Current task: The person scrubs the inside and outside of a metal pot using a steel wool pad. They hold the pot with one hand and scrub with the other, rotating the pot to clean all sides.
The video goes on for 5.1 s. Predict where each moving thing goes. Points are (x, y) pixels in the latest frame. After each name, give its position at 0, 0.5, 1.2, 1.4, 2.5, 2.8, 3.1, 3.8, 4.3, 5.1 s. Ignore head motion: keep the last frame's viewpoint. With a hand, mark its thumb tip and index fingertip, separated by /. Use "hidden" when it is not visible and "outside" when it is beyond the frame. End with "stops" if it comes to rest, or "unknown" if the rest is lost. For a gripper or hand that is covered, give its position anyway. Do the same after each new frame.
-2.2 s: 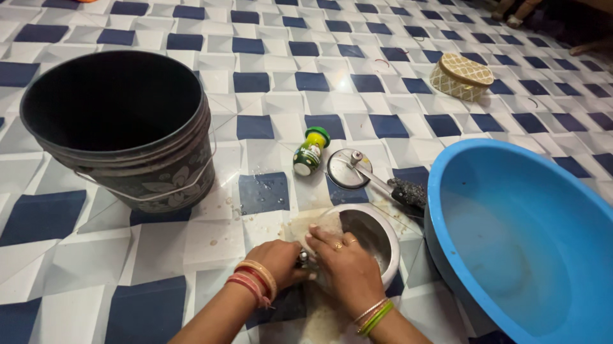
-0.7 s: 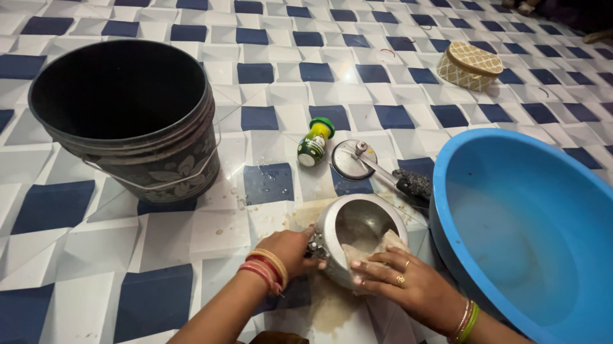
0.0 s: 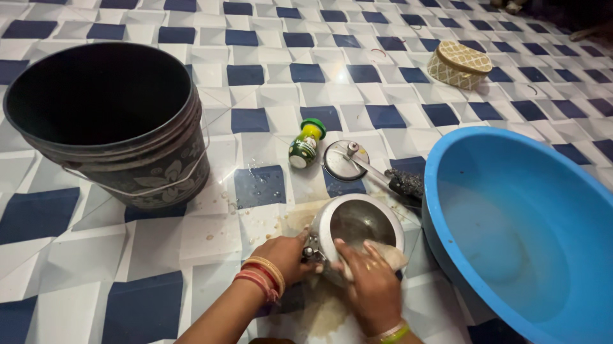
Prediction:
metal pressure cooker pot: (358, 238) (359, 239) (362, 244) (360, 240) (364, 245) (359, 250) (362, 251) (365, 252) (366, 250) (377, 257)
beige scrubbing pad: (378, 258) (353, 239) (364, 252) (340, 242) (329, 215) (350, 209) (355, 211) (371, 205) (389, 209) (342, 219)
left hand: (319, 270)/(310, 232) (315, 270)/(310, 228) (318, 272)/(308, 238) (310, 269)/(309, 232) (320, 273)/(305, 261) (323, 273)/(301, 260) (325, 275)/(302, 263) (328, 276)/(308, 264) (328, 277)/(310, 262) (321, 270)/(306, 254)
right hand: (349, 266)/(340, 239) (341, 272)/(329, 248) (370, 253)/(368, 233) (326, 287)/(314, 262) (295, 231)/(303, 233) (341, 192)/(358, 197) (341, 205)/(346, 201) (358, 188)/(365, 189) (382, 187)/(384, 203) (328, 214)/(333, 213)

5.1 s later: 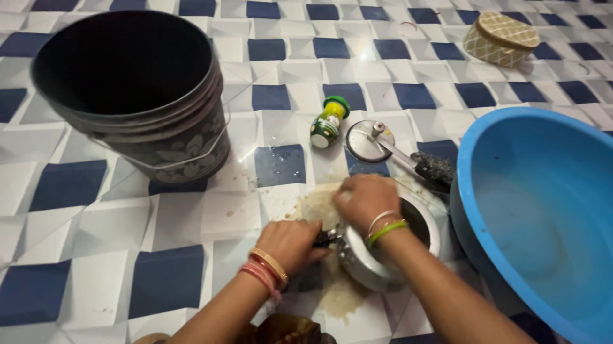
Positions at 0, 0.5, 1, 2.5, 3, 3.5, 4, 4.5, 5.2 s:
metal pressure cooker pot: (388, 240) (383, 229) (375, 214) (336, 210) (350, 204) (351, 204) (339, 206) (337, 203) (330, 202)
beige scrubbing pad: (352, 201) (353, 201) (357, 211) (324, 187) (330, 192) (341, 191) (328, 193) (316, 197) (362, 171)
left hand: (329, 252)/(314, 235) (322, 252)/(303, 239) (331, 250)/(305, 245) (303, 193)/(296, 211) (288, 184)/(286, 203) (299, 205)/(289, 212) (287, 206)/(279, 221) (284, 205)/(269, 229) (279, 201)/(264, 225)
right hand: (338, 195)/(343, 193) (331, 217)/(332, 203) (350, 247)/(346, 233) (317, 181)/(317, 170) (324, 222)/(307, 188) (332, 217)/(327, 190) (323, 215)/(320, 192) (309, 223)/(310, 192) (356, 155)/(353, 152)

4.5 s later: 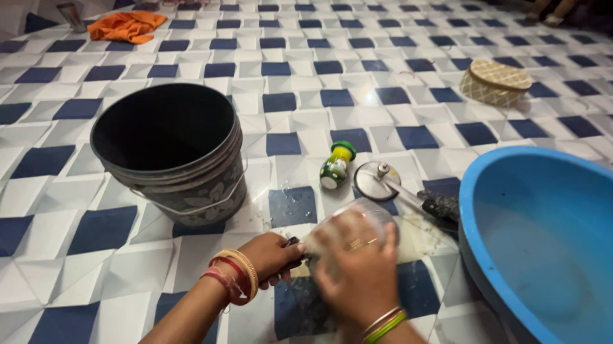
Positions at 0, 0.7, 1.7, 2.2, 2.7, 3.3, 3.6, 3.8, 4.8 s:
metal pressure cooker pot: (351, 244) (345, 243) (342, 267) (348, 278) (347, 278) (339, 266) (341, 258) (338, 259) (330, 259)
beige scrubbing pad: (330, 239) (373, 214) (352, 262) (349, 244) (346, 247) (347, 243) (373, 250) (353, 246) (349, 234)
left hand: (303, 246)/(290, 269) (298, 242)/(286, 265) (310, 216)/(310, 246) (315, 214)/(326, 240) (321, 211)/(327, 238) (320, 207)/(310, 242) (321, 207)/(318, 233) (323, 204)/(323, 211) (309, 205)/(312, 221)
right hand: (325, 263)/(325, 235) (367, 200)/(365, 196) (355, 252)/(357, 233) (346, 247)/(342, 229) (344, 235)/(341, 222) (342, 215)/(340, 212) (383, 229)/(376, 220) (367, 229)/(364, 213) (357, 215)/(351, 201)

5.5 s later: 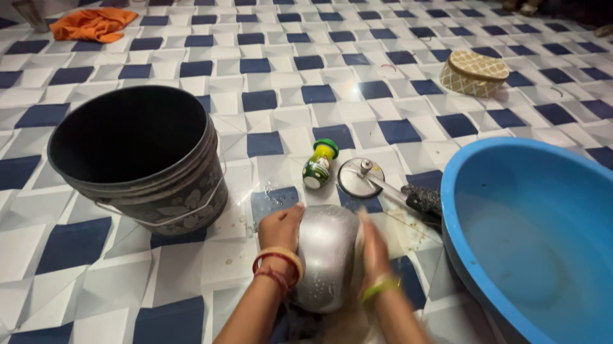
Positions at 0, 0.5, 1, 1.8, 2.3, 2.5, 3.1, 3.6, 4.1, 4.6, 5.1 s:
metal pressure cooker pot: (326, 258) (325, 264) (321, 268) (318, 272) (319, 266) (317, 259) (320, 242) (323, 242) (325, 243) (333, 251) (328, 257)
beige scrubbing pad: (362, 244) (357, 230) (343, 224) (312, 240) (322, 233) (344, 226) (352, 229) (327, 202) (342, 204) (364, 217) (352, 221)
left hand: (301, 204)/(300, 224) (289, 209)/(305, 224) (270, 208)/(289, 241) (282, 212)/(285, 249) (296, 215)/(301, 214) (301, 214)/(306, 212) (290, 196)/(290, 202) (300, 192)/(301, 198) (309, 189)/(312, 196) (317, 201)/(319, 213) (303, 205)/(310, 219)
right hand: (368, 221)/(360, 221) (348, 201)/(338, 204) (317, 200)/(317, 212) (296, 244)/(298, 220) (321, 229)/(321, 220) (340, 204)/(333, 204) (360, 204)/(357, 188) (320, 190)/(318, 183) (334, 202)/(327, 188) (362, 195)/(350, 197) (345, 199)/(335, 205)

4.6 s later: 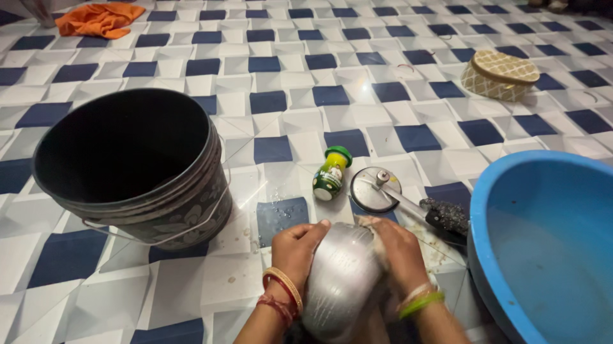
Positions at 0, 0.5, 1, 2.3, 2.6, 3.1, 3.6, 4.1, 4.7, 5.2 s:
metal pressure cooker pot: (343, 281) (337, 288) (335, 295) (335, 293) (328, 290) (329, 275) (326, 266) (338, 274) (350, 287) (355, 304)
beige scrubbing pad: (377, 244) (365, 248) (356, 249) (378, 258) (352, 255) (360, 243) (339, 225) (353, 250) (382, 247) (393, 266)
left hand: (326, 224)/(328, 237) (310, 229)/(317, 243) (296, 237)/(306, 259) (297, 233)/(297, 266) (307, 243)/(309, 235) (302, 220)/(308, 227) (295, 216)/(301, 221) (320, 215)/(325, 224) (329, 231)/(326, 253) (342, 239)/(319, 274)
right hand: (376, 219)/(362, 219) (358, 224)/(346, 229) (345, 226)/(332, 233) (381, 233)/(364, 234) (352, 230)/(341, 227) (371, 224)/(360, 211) (339, 198)/(334, 192) (347, 248)/(343, 227) (363, 224)/(352, 226) (379, 248)/(360, 259)

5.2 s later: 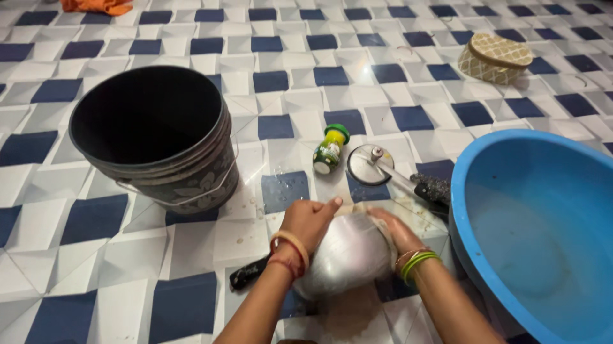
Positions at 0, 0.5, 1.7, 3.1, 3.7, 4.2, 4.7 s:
metal pressure cooker pot: (347, 254) (334, 248) (334, 244) (333, 247) (332, 242) (333, 247) (333, 251)
beige scrubbing pad: (381, 227) (362, 222) (366, 256) (346, 202) (361, 203) (344, 196) (336, 231)
left hand: (338, 202)/(317, 232) (316, 196)/(310, 223) (314, 198)/(318, 197) (292, 204)/(309, 213) (289, 202)/(308, 218) (292, 208)/(303, 229) (296, 211)/(304, 236)
right hand: (369, 212)/(353, 223) (356, 203)/(346, 202) (384, 231)/(374, 224) (328, 190)/(323, 203) (331, 185)/(325, 191) (320, 192)/(317, 199) (324, 250)/(317, 229)

